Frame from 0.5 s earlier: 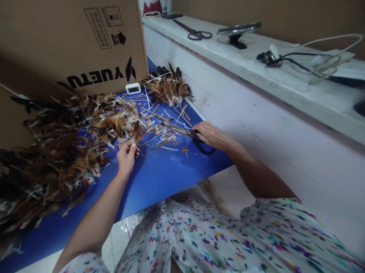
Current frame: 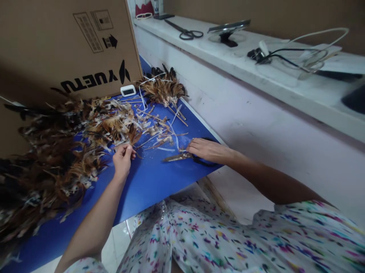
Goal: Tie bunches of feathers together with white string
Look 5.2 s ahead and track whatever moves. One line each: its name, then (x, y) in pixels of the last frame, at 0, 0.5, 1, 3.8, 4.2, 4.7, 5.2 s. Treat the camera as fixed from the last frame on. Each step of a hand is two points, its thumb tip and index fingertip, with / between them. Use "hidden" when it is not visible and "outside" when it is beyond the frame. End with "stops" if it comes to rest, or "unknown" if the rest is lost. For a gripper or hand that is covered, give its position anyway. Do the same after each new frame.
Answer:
black-handled scissors: (189, 156) (175, 138) (172, 134) (187, 137) stops
left hand: (132, 146)/(131, 148) (129, 145)/(129, 147) (126, 144)/(126, 146) (46, 213)/(47, 212) (115, 176)/(115, 171) (146, 155)/(146, 144) (130, 145)/(130, 140)
right hand: (190, 153)/(185, 153) (167, 135)/(165, 137) (170, 130)/(167, 131) (163, 155)/(158, 155) (163, 144)/(159, 137) (156, 146)/(152, 140) (144, 151)/(140, 143)

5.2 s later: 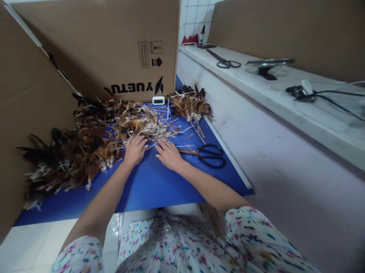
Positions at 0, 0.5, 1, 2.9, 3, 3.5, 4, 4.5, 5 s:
length of white string: (187, 129) (187, 129) (187, 129) (181, 127) (180, 124) (182, 117) (170, 127) hidden hidden
left hand: (147, 145)/(148, 140) (133, 141)/(136, 137) (130, 139)/(130, 135) (159, 157)/(162, 158) (159, 157)/(162, 158) (158, 156)/(162, 157) (156, 154)/(158, 151) (151, 148)/(152, 147) (151, 148)/(153, 149)
right hand: (157, 154)/(155, 145) (173, 153)/(168, 151) (186, 144)/(183, 138) (186, 123)/(184, 125) (190, 116)/(189, 117) (198, 96)/(197, 97) (173, 129)/(169, 128) (179, 137)/(175, 137) (166, 134)/(164, 132)

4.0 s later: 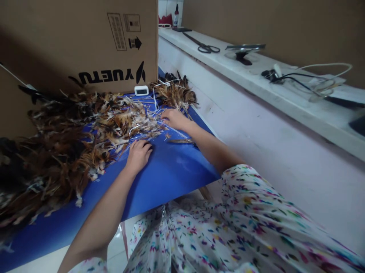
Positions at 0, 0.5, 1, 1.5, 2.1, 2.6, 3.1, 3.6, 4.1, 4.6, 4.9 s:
small bunch of pale tan feathers: hidden hidden hidden (153, 122) (146, 139) (146, 141) (147, 142) (147, 140) stops
left hand: (151, 150)/(153, 147) (145, 145)/(146, 144) (146, 145)/(147, 146) (146, 145)/(147, 146) (145, 143)/(144, 137) (145, 143)/(146, 144) (146, 144)/(148, 146) (143, 141)/(146, 146) stops
right hand: (165, 121)/(161, 121) (171, 129)/(167, 130) (158, 127)/(155, 126) (156, 124)/(156, 125) (148, 138)/(148, 136) (148, 138)/(147, 136) (147, 137)/(148, 136) (166, 130)/(164, 130) (169, 137)/(168, 139) (153, 136)/(149, 137) (150, 138)/(146, 140)

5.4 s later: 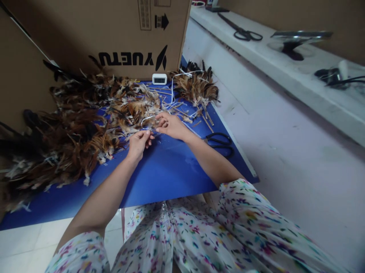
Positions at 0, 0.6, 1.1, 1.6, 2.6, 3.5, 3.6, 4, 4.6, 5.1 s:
small bunch of pale tan feathers: (153, 130) (154, 131) (154, 130) (154, 131) (154, 130) (154, 131) (154, 131) (153, 129) (147, 126) (148, 126)
left hand: (153, 129)/(152, 134) (156, 133)/(155, 137) (156, 134)/(154, 137) (156, 134)/(154, 137) (155, 132)/(152, 136) (158, 135)/(156, 139) (158, 135)/(155, 139) (155, 133)/(153, 137) (150, 129)/(148, 133) (151, 129)/(149, 133)
right hand: (157, 131)/(154, 121) (153, 129)/(153, 130) (163, 120)/(161, 121) (187, 118)/(187, 118) (154, 129)/(157, 128) (154, 128)/(157, 127) (156, 125)/(159, 123) (171, 112)/(172, 110) (173, 127)/(172, 129) (176, 119)/(176, 116)

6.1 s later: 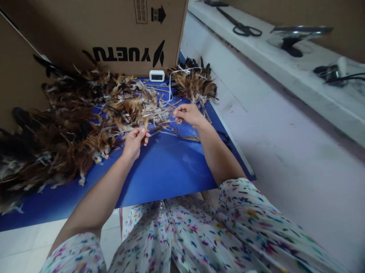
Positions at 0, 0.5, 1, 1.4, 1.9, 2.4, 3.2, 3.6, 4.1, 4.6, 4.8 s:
small bunch of pale tan feathers: (145, 124) (145, 124) (146, 124) (149, 127) (151, 129) (152, 129) (142, 124) stops
left hand: (148, 128)/(146, 132) (148, 127)/(147, 133) (148, 128)/(147, 132) (150, 132)/(150, 134) (155, 134)/(152, 136) (155, 133)/(152, 137) (144, 127)/(143, 131) stops
right hand: (173, 113)/(175, 114) (164, 115)/(168, 114) (160, 120)/(164, 119) (154, 129)/(156, 126) (152, 133)/(153, 130) (152, 132)/(153, 130) (168, 138)/(169, 135) (172, 129)/(170, 131) (163, 128)/(162, 130) (166, 118)/(169, 119) (166, 118)/(169, 115)

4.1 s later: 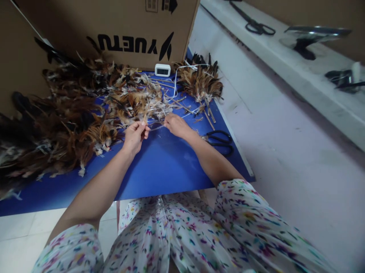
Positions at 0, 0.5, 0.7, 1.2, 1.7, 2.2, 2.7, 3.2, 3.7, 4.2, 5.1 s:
small bunch of pale tan feathers: (145, 119) (145, 119) (145, 119) (146, 119) (155, 123) (155, 122) (153, 121) (153, 120) (156, 122) stops
left hand: (148, 121)/(146, 126) (147, 121)/(146, 125) (147, 122)/(147, 125) (148, 121)/(147, 125) (158, 127)/(154, 131) (155, 127)/(155, 131) (153, 125)/(152, 129) (153, 126)/(152, 129) (154, 126)/(152, 129) (156, 126)/(152, 130) (160, 128)/(155, 134)
right hand: (165, 124)/(164, 126) (170, 114)/(172, 114) (170, 114)/(173, 111) (175, 109)/(175, 108) (161, 121)/(162, 114) (160, 122)/(161, 114) (168, 116)/(170, 118) (174, 108)/(175, 113) (155, 127)/(160, 128) (157, 122)/(161, 124) (157, 126)/(159, 124)

